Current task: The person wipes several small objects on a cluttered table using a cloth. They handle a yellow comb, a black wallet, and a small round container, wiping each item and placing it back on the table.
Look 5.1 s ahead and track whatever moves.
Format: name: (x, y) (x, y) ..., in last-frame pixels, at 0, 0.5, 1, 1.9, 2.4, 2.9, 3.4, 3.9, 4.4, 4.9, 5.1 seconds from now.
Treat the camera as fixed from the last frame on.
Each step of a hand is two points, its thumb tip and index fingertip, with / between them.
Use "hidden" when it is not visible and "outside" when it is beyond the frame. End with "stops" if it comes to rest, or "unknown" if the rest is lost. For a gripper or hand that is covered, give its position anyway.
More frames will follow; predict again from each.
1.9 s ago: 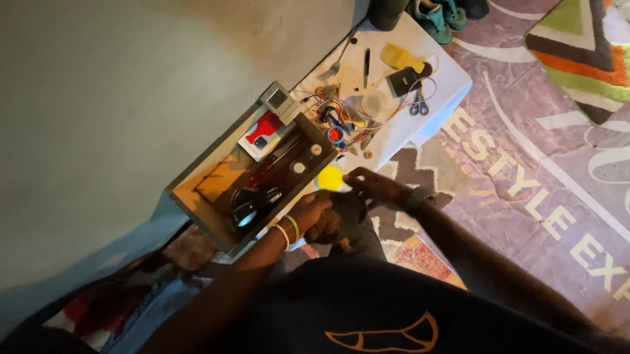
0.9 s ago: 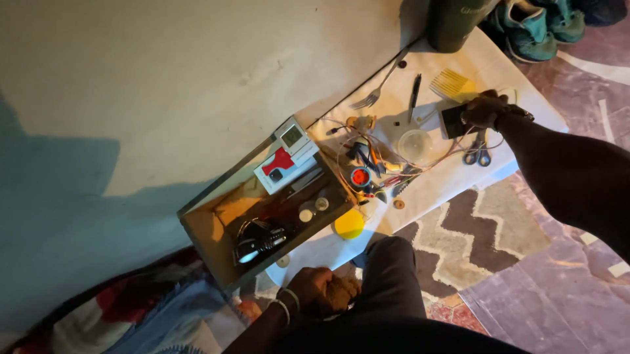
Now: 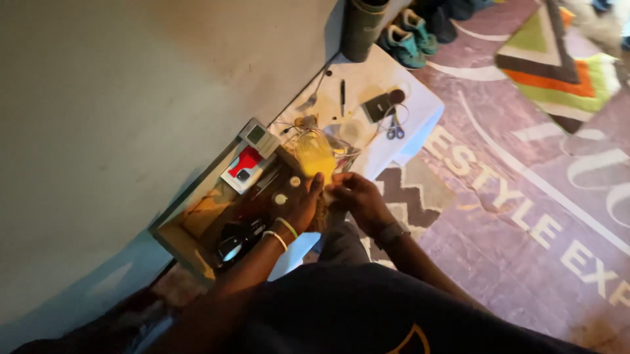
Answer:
brown cloth: (325, 208) (321, 223) (303, 245) (342, 236) (351, 208) (328, 228) (294, 220) (283, 218) (291, 208) (269, 210) (281, 227)
yellow comb: (316, 157) (249, 287) (236, 317) (220, 304) (209, 295) (192, 310) (196, 322) (181, 299) (169, 315) (172, 292) (184, 281)
left hand: (323, 173)/(325, 175) (317, 176)/(323, 185) (310, 173)/(318, 172) (286, 171)/(276, 159) (288, 167)/(279, 155) (264, 166)/(274, 155) (277, 168)/(284, 174) (255, 174)/(265, 171) (272, 185)/(270, 185) (260, 178)/(260, 171) (257, 180)/(258, 173)
right hand: (334, 189)/(335, 179) (342, 207)/(340, 202) (329, 234)/(324, 230) (352, 196)/(365, 209) (370, 200)/(365, 192) (383, 206)/(365, 196) (266, 199)/(284, 202) (280, 233)/(270, 191) (287, 212)/(279, 175) (263, 234)/(266, 190) (262, 216)/(270, 182)

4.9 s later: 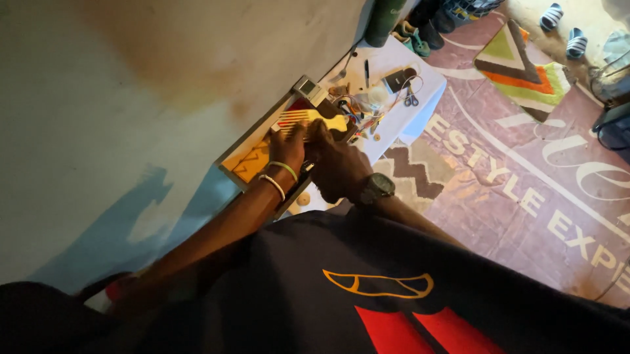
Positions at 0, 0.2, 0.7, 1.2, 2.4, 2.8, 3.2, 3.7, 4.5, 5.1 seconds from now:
brown cloth: (318, 146) (330, 159) (318, 139) (326, 164) (320, 155) (299, 163) (303, 178) (322, 169) (307, 163) (321, 166)
yellow comb: (309, 120) (308, 125) (304, 119) (298, 134) (290, 131) (291, 129) (285, 113) (319, 130) (300, 136) (295, 141)
left hand: (304, 123)/(298, 125) (298, 129)/(294, 129) (302, 126)/(296, 130) (301, 134)/(296, 134) (290, 128)/(281, 127) (291, 131)/(286, 138) (276, 119)/(274, 116) (306, 158)/(279, 120) (282, 133)/(281, 131) (278, 135)/(275, 131)
right hand: (310, 168)/(315, 127) (314, 147)/(323, 116) (304, 158)/(302, 119) (330, 145)/(334, 118) (314, 156)/(313, 120) (301, 178)/(294, 138) (299, 180)/(290, 166) (330, 123)/(343, 140) (301, 179)/(299, 141) (331, 153)/(321, 117)

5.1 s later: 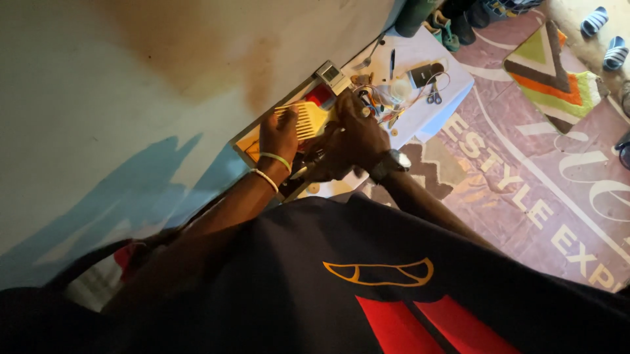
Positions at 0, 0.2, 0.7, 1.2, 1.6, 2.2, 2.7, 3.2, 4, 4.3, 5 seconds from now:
brown cloth: (333, 146) (323, 132) (342, 139) (341, 135) (351, 143) (363, 127) (364, 126) (355, 132) (357, 124) (359, 120) (365, 123)
yellow comb: (309, 119) (306, 112) (316, 110) (320, 109) (333, 115) (311, 109) (320, 92) (334, 96) (345, 97) (346, 98) (349, 105)
left hand: (293, 111)/(290, 107) (294, 105)/(296, 106) (299, 103)/(299, 104) (307, 97)/(307, 99) (323, 109)/(325, 104) (309, 104)/(297, 97) (306, 90)/(297, 88) (320, 108)/(307, 100) (339, 121)/(334, 124) (344, 127)/(340, 133) (348, 128)/(346, 133)
right hand: (344, 133)/(338, 96) (320, 155)/(313, 108) (360, 91)/(347, 112) (365, 106)/(354, 105) (371, 97)/(366, 99) (401, 101)/(390, 102) (386, 115)/(381, 110) (380, 121)/(380, 122) (355, 135)/(360, 126) (369, 111)/(368, 115) (380, 105)/(371, 106)

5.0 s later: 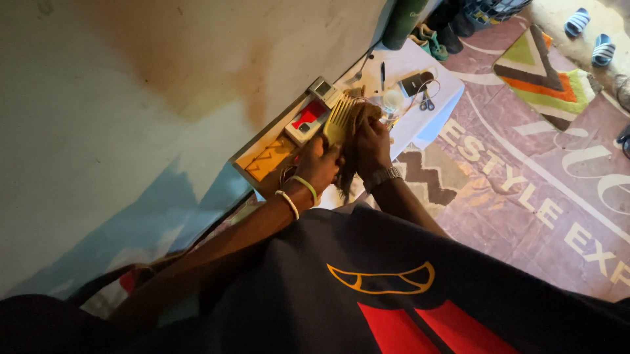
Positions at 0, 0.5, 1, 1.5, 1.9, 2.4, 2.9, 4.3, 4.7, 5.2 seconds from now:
brown cloth: (355, 138) (369, 127) (348, 147) (347, 151) (353, 147) (352, 129) (339, 138) (339, 143) (326, 161) (328, 170)
yellow comb: (338, 122) (337, 125) (345, 116) (344, 123) (341, 126) (334, 122) (334, 112) (322, 119) (300, 109) (305, 138)
left hand: (339, 143)/(337, 148) (325, 142)/(327, 154) (328, 146)/(325, 130) (330, 149)/(330, 140) (331, 149)/(330, 142) (336, 141)/(334, 137) (329, 136)/(324, 130) (322, 142)/(322, 139) (303, 116)/(303, 120) (299, 136)/(297, 139)
right hand: (368, 119)/(360, 121) (394, 114)/(382, 105) (351, 139)/(355, 138) (352, 140)/(346, 138) (355, 136)/(352, 139) (356, 126)/(363, 125) (341, 132)/(351, 132) (349, 129)/(338, 133) (339, 149)/(339, 142) (342, 148)/(343, 152)

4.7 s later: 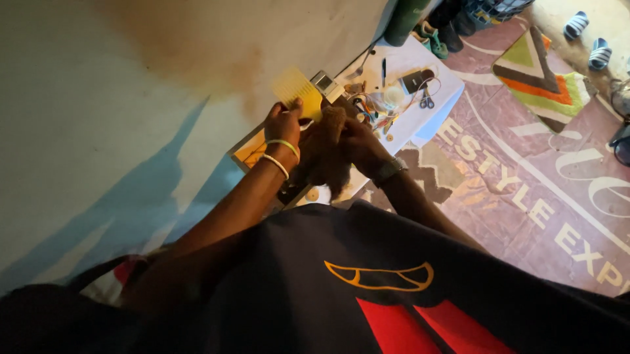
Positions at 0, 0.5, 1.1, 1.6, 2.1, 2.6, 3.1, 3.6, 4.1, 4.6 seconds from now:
brown cloth: (325, 149) (326, 160) (422, 135) (442, 185) (426, 188) (416, 180) (405, 160) (394, 163) (408, 153) (404, 150)
yellow comb: (300, 96) (305, 126) (298, 146) (304, 137) (295, 136) (299, 132) (307, 114) stops
left hand: (303, 103)/(303, 108) (298, 124)/(296, 127) (297, 157)/(293, 151) (288, 148)/(287, 150) (281, 146)/(282, 148) (285, 134)/(283, 139) (355, 154)/(351, 141) (396, 147)/(387, 154) (415, 145)/(396, 146) (404, 143)/(398, 134)
right hand: (339, 138)/(339, 131) (342, 138)/(343, 143) (433, 125)/(430, 125) (461, 167)/(454, 171) (446, 176)/(438, 177) (431, 180)/(425, 180) (443, 161)/(430, 158) (420, 156)/(425, 137) (434, 128)/(424, 130) (410, 117)/(414, 126)

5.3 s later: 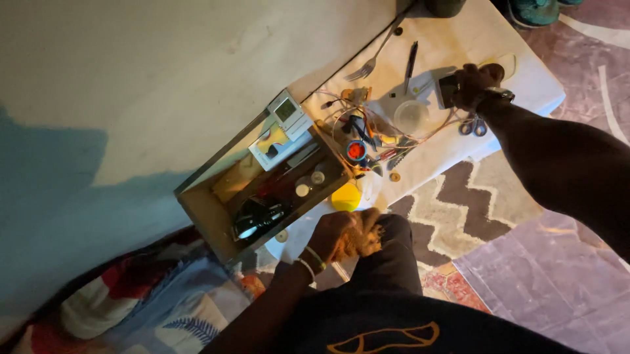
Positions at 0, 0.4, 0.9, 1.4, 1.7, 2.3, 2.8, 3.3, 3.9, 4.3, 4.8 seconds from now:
brown cloth: (361, 234) (351, 233) (355, 240) (346, 243) (343, 267) (353, 260) (363, 243) (352, 305) (372, 301) (313, 264) (293, 257)
black wallet: (455, 89) (449, 94) (452, 99) (390, 226) (359, 253) (351, 228) (350, 230) (352, 229) (317, 214) (297, 236) (300, 220)
left hand: (349, 222)/(354, 224) (343, 219)/(348, 220) (348, 207)/(354, 208) (367, 221)/(360, 193) (358, 233)/(359, 214) (346, 208)/(352, 182) (350, 204)/(355, 204) (349, 203)/(359, 192) (314, 172)/(334, 157) (321, 201)/(352, 183) (300, 194)/(329, 168)
right hand: (450, 93)/(454, 86) (451, 99)/(454, 76) (444, 104)/(460, 91) (396, 207)/(421, 198) (366, 253)/(397, 235) (362, 276)/(369, 270) (379, 257)/(383, 237) (373, 298)/(370, 269) (382, 270)/(385, 276) (302, 244)/(281, 237) (280, 251)/(271, 230)

